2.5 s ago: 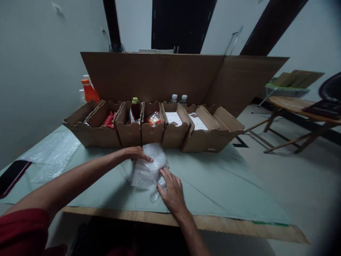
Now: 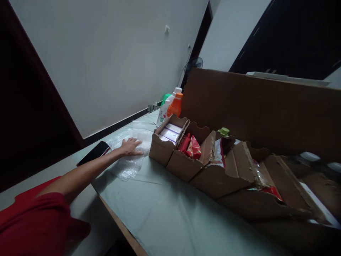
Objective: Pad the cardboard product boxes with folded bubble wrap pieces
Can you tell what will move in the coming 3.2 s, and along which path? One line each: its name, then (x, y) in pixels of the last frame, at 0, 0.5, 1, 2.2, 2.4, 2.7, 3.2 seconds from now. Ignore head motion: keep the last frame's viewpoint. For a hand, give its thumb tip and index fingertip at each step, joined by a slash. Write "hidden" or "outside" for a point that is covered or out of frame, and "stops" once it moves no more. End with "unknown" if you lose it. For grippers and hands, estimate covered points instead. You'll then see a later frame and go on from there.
left hand: (143, 153)/(142, 143) (137, 147)/(139, 136) (138, 150)/(135, 140) outside outside outside outside

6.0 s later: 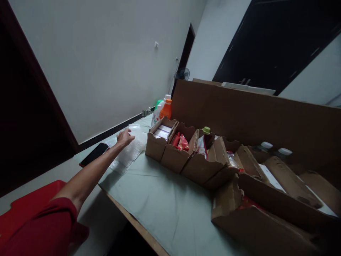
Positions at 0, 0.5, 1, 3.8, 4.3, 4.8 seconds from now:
bubble wrap strip: (133, 132) (135, 137) outside (194, 245) (192, 223) (191, 217)
left hand: (133, 137)/(131, 132) (135, 136)/(134, 136) (163, 243)/(160, 234) outside/(179, 246) (178, 234)/(172, 242) (172, 227)/(167, 234)

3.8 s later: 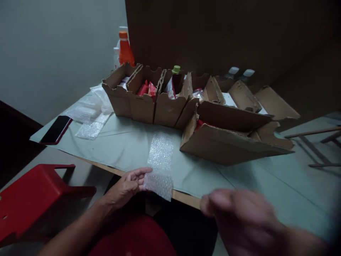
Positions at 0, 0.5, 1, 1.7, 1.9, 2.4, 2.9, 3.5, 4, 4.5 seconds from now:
cardboard box with red and pink packets: (232, 137) (232, 137) (232, 137) (232, 137) (232, 137) (232, 137) (232, 137) (229, 138) (233, 138) (238, 132)
bubble wrap strip: (160, 165) (161, 153) (162, 150) (163, 156) (163, 158) (162, 158) (168, 175) (191, 151) (207, 134) (212, 132)
left hand: (146, 184)/(151, 170) (150, 163)/(147, 170) (149, 161)/(146, 167) (151, 164)/(155, 157) (153, 171)/(157, 164) (152, 161)/(152, 155) (163, 179)/(168, 173) (201, 140)/(208, 137) (197, 144)/(207, 143) (192, 143)/(187, 119)
right hand: (218, 207)/(208, 197) (164, 174)/(166, 158) (166, 174)/(164, 163) (167, 175)/(163, 168) (168, 174)/(163, 169) (169, 169)/(166, 163) (171, 186)/(173, 167) unknown

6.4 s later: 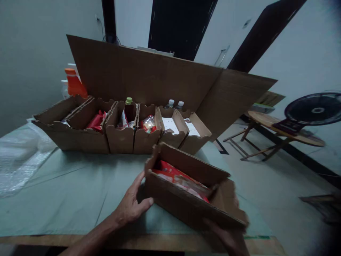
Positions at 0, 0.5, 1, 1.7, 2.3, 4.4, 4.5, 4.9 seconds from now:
cardboard box with red and pink packets: (189, 188) (206, 158) (217, 139) (212, 137) stops
cardboard box with white carton: (194, 132) (194, 132) (194, 132) (203, 155) (239, 205) (167, 154) stops
left hand: (150, 196)/(147, 171) (153, 196)/(156, 180) (152, 196)/(157, 184) (151, 195)/(156, 185) (195, 207)/(192, 175) outside outside outside/(8, 149)

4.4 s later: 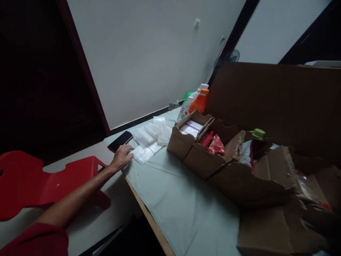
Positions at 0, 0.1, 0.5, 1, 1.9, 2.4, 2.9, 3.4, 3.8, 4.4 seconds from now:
long bubble wrap strip: (140, 137) (140, 137) (145, 137) (155, 140) outside outside outside outside outside (207, 252)
left hand: (131, 152)/(134, 149) (137, 149)/(138, 144) (142, 141)/(147, 138) (160, 137)/(160, 139) (186, 212)/(188, 205) outside (183, 220)/(188, 208) (205, 199)/(213, 197) (163, 255)/outside (182, 253)/(192, 226)

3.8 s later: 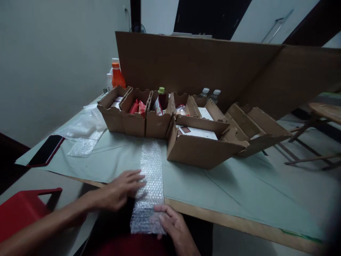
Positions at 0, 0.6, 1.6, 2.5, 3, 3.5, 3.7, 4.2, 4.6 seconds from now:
long bubble wrap strip: (149, 186) (149, 169) (148, 166) (151, 157) (160, 174) (233, 137) (225, 137) stops
left hand: (127, 193)/(148, 182) (140, 182)/(142, 165) (140, 176)/(144, 167) (139, 161)/(138, 158) (157, 173)/(156, 173) (171, 162)/(171, 157) (170, 164)/(169, 161) (167, 162)/(167, 151) (190, 148)/(177, 129)
right hand: (160, 213)/(153, 209) (159, 198)/(153, 188) (156, 181)/(153, 173) (157, 163)/(154, 160) (168, 179)/(166, 173) (234, 132)/(245, 131) (223, 134)/(228, 136) (262, 137)/(260, 134) (220, 152)/(216, 146)

